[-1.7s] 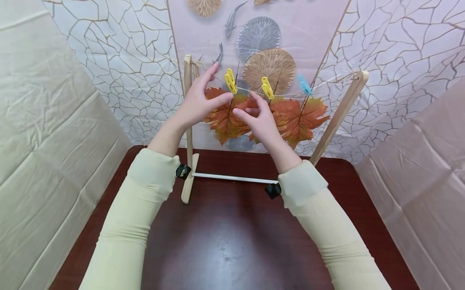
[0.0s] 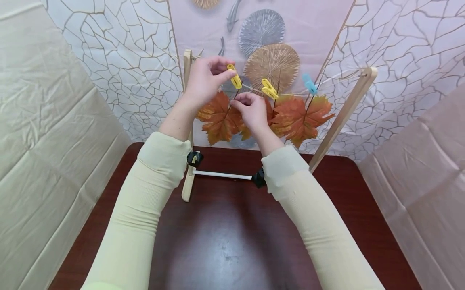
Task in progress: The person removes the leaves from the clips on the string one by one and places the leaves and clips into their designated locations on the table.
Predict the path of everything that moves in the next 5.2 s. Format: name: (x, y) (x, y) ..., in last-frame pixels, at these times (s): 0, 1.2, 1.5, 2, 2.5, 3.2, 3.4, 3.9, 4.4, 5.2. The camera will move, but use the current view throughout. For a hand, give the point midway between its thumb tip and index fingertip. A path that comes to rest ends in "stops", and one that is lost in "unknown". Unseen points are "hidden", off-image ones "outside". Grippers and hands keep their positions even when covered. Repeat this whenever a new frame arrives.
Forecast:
yellow clothespin: (235, 77) (202, 98) (199, 108) (194, 129) (184, 152) (179, 185) (178, 195) (181, 208) stops
orange maple leaf: (221, 118) (215, 148) (222, 157) (248, 169) (275, 182) (299, 194) (304, 203) (309, 226) (308, 231) (307, 233)
left hand: (239, 69) (205, 93) (202, 104) (197, 127) (187, 151) (180, 184) (180, 194) (181, 207) (181, 210) (186, 178)
right hand: (237, 102) (234, 131) (239, 137) (263, 143) (292, 159) (323, 170) (330, 182) (334, 207) (338, 216) (339, 185)

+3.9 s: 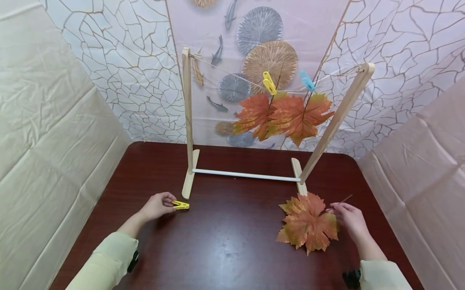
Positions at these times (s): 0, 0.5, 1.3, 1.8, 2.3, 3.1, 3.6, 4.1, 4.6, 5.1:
yellow clothespin: (270, 83) (270, 83) (270, 83) (270, 83) (270, 83) (270, 83) (270, 83) (271, 85) (270, 76) (254, 72)
orange maple leaf: (256, 115) (256, 115) (256, 115) (256, 115) (256, 115) (256, 115) (256, 115) (255, 120) (253, 125) (244, 134)
left hand: (181, 205) (181, 208) (186, 176) (202, 136) (222, 108) (257, 78) (272, 77) (276, 80) (270, 71) (253, 68)
right hand: (334, 203) (338, 213) (338, 182) (329, 145) (309, 118) (290, 101) (279, 97) (273, 101) (271, 105) (263, 116)

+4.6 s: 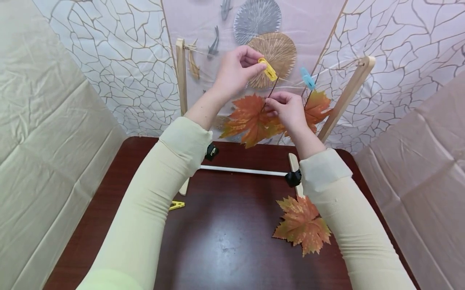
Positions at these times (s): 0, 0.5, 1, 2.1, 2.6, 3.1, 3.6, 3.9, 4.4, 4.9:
yellow clothespin: (268, 70) (251, 66) (226, 85) (190, 130) (178, 145) (171, 159) (168, 177) (169, 185) (169, 190) (169, 191)
orange maple leaf: (250, 121) (242, 130) (236, 142) (259, 165) (276, 173) (296, 185) (309, 204) (313, 213) (313, 218) (308, 221)
left hand: (268, 64) (251, 61) (226, 80) (194, 126) (179, 143) (171, 159) (169, 176) (170, 184) (170, 191) (169, 192)
right hand: (269, 100) (261, 111) (255, 126) (272, 146) (294, 153) (316, 162) (328, 183) (333, 192) (337, 203) (342, 203)

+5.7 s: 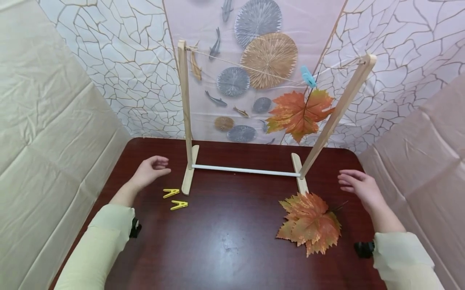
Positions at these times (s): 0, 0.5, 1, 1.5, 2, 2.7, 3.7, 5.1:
blue clothespin: (308, 77) (308, 77) (308, 77) (308, 77) (308, 77) (311, 77) (309, 67) (250, 90)
orange maple leaf: (301, 114) (301, 114) (301, 114) (301, 114) (301, 114) (289, 114) (288, 125) (296, 154)
left hand: (175, 165) (202, 133) (237, 110) (264, 92) (288, 80) (314, 72) (310, 60) (251, 86)
right hand: (344, 172) (341, 141) (334, 121) (331, 106) (321, 95) (310, 95) (307, 104) (309, 124)

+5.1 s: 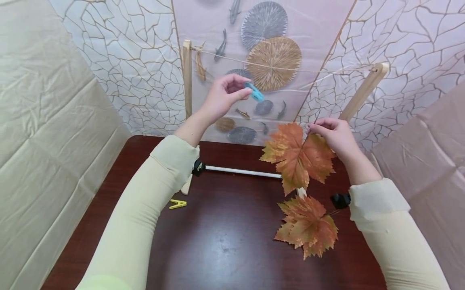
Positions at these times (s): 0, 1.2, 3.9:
blue clothespin: (255, 92) (200, 133) hidden
orange maple leaf: (299, 156) (306, 172) (310, 222)
left hand: (256, 88) (200, 132) unknown
right hand: (312, 127) (329, 145) unknown

